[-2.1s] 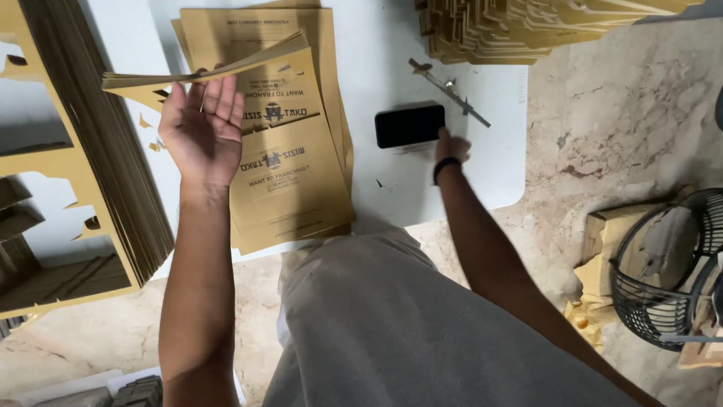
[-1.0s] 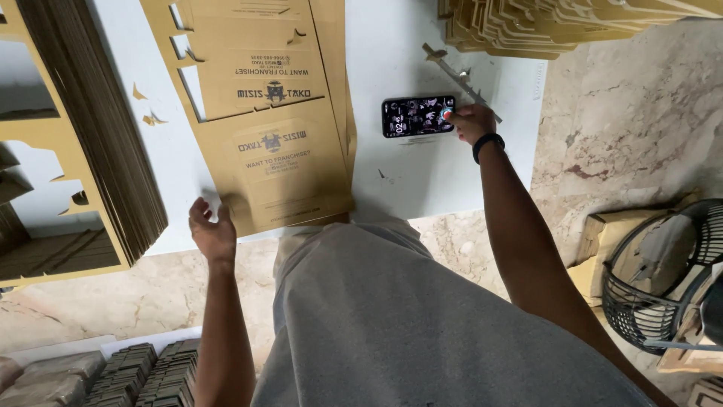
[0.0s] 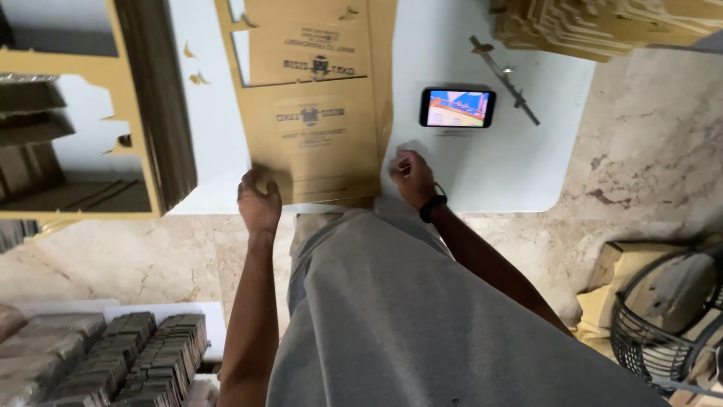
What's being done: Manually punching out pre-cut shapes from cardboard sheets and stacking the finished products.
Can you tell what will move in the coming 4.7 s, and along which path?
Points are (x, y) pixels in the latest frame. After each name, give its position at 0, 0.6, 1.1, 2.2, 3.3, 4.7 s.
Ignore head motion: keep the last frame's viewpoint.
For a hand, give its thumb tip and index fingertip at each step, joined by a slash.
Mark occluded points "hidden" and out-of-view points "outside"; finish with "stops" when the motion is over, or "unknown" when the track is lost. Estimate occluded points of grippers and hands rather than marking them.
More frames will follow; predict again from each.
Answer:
left hand: (270, 182)/(255, 170) (257, 138)/(246, 135) (256, 117)/(253, 127) (267, 117)/(252, 134) (265, 152)/(258, 151) (267, 144)/(261, 152)
right hand: (391, 169)/(400, 155) (337, 158)/(341, 152) (264, 121)/(276, 141) (276, 104)/(273, 126) (265, 141)/(277, 156) (286, 174)/(292, 181)

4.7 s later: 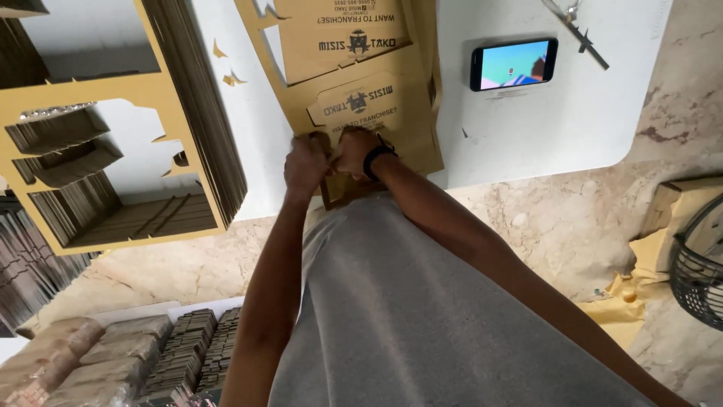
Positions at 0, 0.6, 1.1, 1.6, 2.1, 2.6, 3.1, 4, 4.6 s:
left hand: (314, 139)/(308, 149) (316, 134)/(286, 135) (313, 139)/(312, 131) (315, 130)/(299, 131) (311, 186)/(300, 179) (274, 188)/(290, 189) (265, 191)/(286, 187) (315, 187)/(327, 192) (298, 188)/(305, 187)
right hand: (340, 169)/(347, 175) (330, 140)/(340, 158) (330, 144)/(338, 154) (324, 135)/(333, 148) (371, 170)/(381, 165) (340, 179)/(352, 173) (341, 175)/(355, 172) (355, 175)/(356, 170) (371, 153)/(373, 147)

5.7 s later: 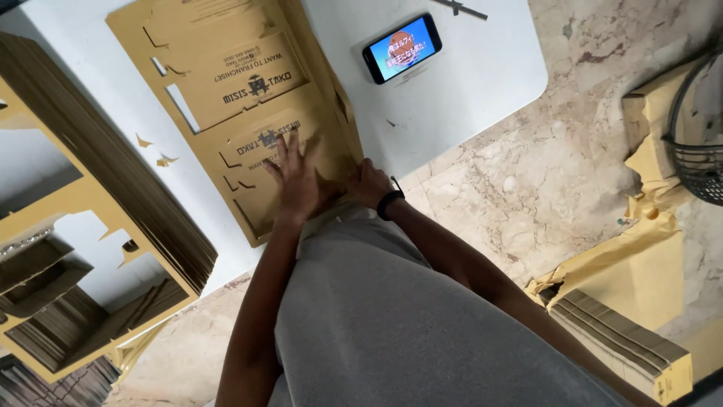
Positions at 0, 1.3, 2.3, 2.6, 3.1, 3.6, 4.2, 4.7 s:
left hand: (318, 178)/(318, 136) (303, 122)/(242, 96) (303, 119)/(234, 104) (302, 117)/(232, 110) (306, 135)/(252, 108) (315, 132)/(251, 111) (302, 128)/(252, 113) (315, 136)/(251, 110)
right hand: (351, 178)/(361, 176) (331, 127)/(333, 126) (299, 105)/(321, 93) (303, 122)/(318, 124) (336, 129)/(339, 123) (328, 139)/(336, 133) (331, 158)/(345, 164) (322, 143)/(334, 158)

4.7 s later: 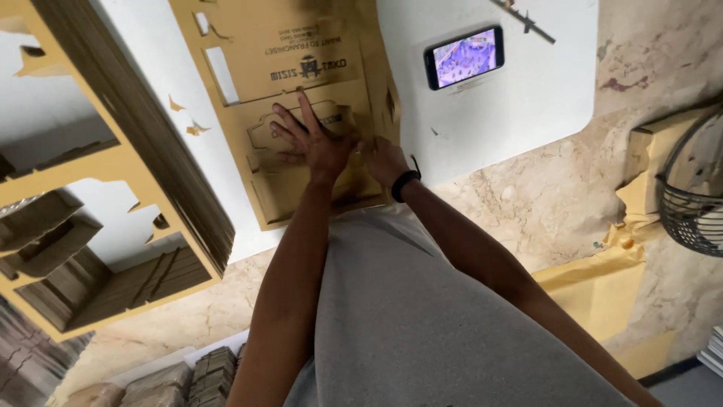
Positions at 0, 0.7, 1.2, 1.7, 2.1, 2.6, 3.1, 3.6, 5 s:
die-cut cardboard frame sheets: (296, 99) (295, 101) (296, 103) (299, 100) (300, 101) (296, 106) (292, 96) (288, 104) (248, 292)
left hand: (357, 132)/(298, 94) (349, 129)/(293, 97) (340, 120)/(293, 97) (343, 119)/(297, 93) (347, 119)/(297, 94) (333, 121)/(299, 97) (322, 137)/(279, 98) (256, 141)/(225, 105) (182, 354)/(104, 336)
right hand: (362, 140)/(368, 156) (373, 120)/(385, 125) (342, 114)/(352, 116) (361, 108)/(359, 115) (359, 111)/(365, 119) (353, 116)/(353, 125) (351, 102)/(348, 112) (363, 107)/(359, 128) (378, 248)/(387, 204)

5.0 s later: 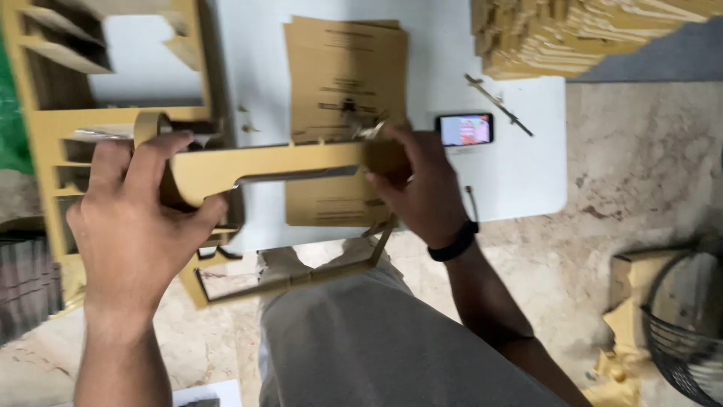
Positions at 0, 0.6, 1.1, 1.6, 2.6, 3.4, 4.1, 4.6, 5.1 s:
die-cut cardboard frame sheets: (277, 162) outside (11, 107) (134, 123) stops
small printed cardboard cutouts: (339, 190) (339, 190) (339, 190) (339, 190) (343, 175) (323, 185) (339, 196) (358, 189) (373, 203)
left hand: (207, 199)/(177, 140) outside outside (66, 141)/(68, 120) (43, 145)/outside (305, 210)/(288, 203) (320, 204)/(307, 189) (340, 201)/(329, 201) (399, 174)/(394, 146)
right hand: (374, 177)/(389, 129) (158, 168)/(138, 114) (139, 138)/(134, 83) (203, 144)/(211, 112) (277, 184)/(294, 167) (364, 209)/(378, 207) (401, 194)/(406, 165) (403, 195)/(423, 175) (427, 218)/(427, 221)

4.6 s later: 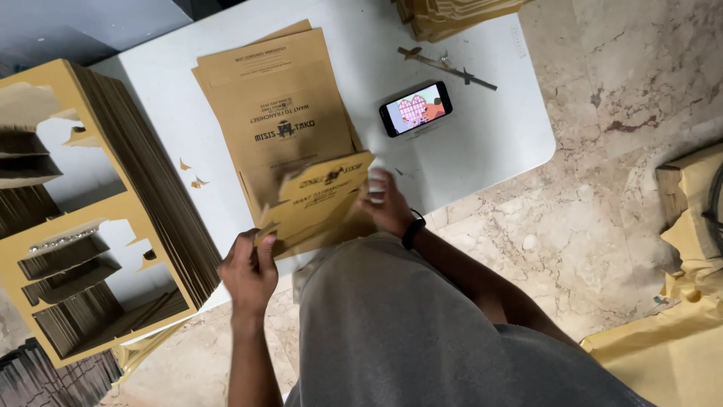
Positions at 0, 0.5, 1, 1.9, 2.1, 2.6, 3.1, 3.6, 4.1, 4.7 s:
small printed cardboard cutouts: (319, 203) (327, 223) outside hidden hidden hidden hidden hidden hidden hidden
large printed cardboard sheets: (288, 133) (288, 133) (288, 133) (296, 146) (290, 143) (297, 150) stops
left hand: (274, 239)/(265, 241) (284, 218)/(272, 189) (287, 241)/(252, 228) (272, 234)/(268, 236) (255, 233)/(252, 234) (284, 231)/(283, 229) (276, 198)/(275, 206) (276, 211)/(273, 217) (280, 223)/(275, 231) (282, 224)/(273, 229)
right hand: (356, 201)/(374, 171) (372, 227)/(379, 227) outside (370, 192)/(376, 184) (348, 182)/(362, 176) (364, 195)/(364, 183) (374, 199)/(382, 184) (265, 200)/(276, 206) (268, 197)/(281, 209) (281, 219)/(293, 219)

